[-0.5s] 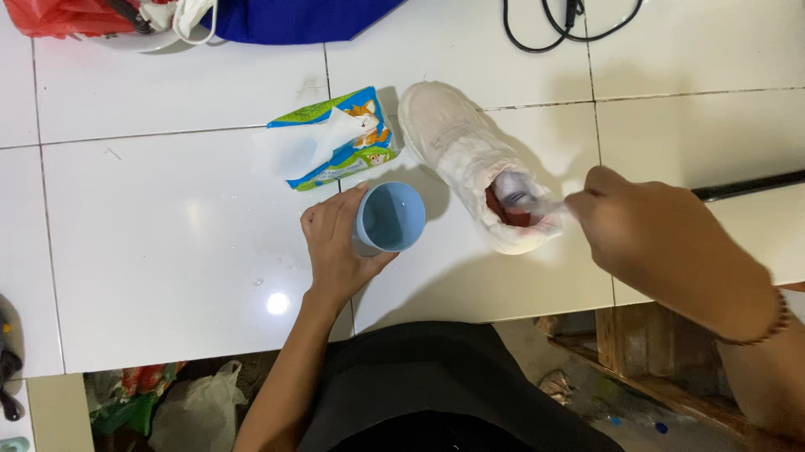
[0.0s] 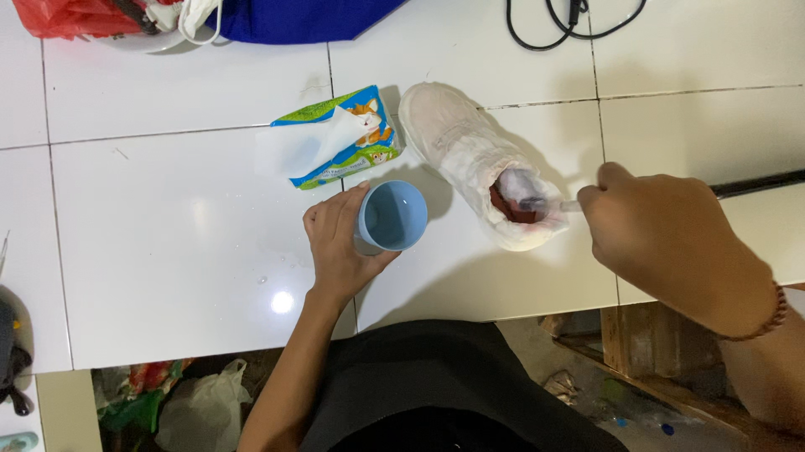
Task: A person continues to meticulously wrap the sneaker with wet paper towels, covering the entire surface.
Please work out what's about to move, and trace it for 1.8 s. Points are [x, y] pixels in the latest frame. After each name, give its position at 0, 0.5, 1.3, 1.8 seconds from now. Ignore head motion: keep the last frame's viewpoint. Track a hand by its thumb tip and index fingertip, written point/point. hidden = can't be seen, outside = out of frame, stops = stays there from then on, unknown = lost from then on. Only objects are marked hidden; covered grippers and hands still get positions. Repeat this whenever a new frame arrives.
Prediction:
white and blue toothbrush: [566, 206] [558, 203] [556, 203] [537, 204]
right hand: [631, 216]/[630, 231] [625, 221]/[597, 211] [577, 223]/[569, 215] [555, 224]/[543, 215]

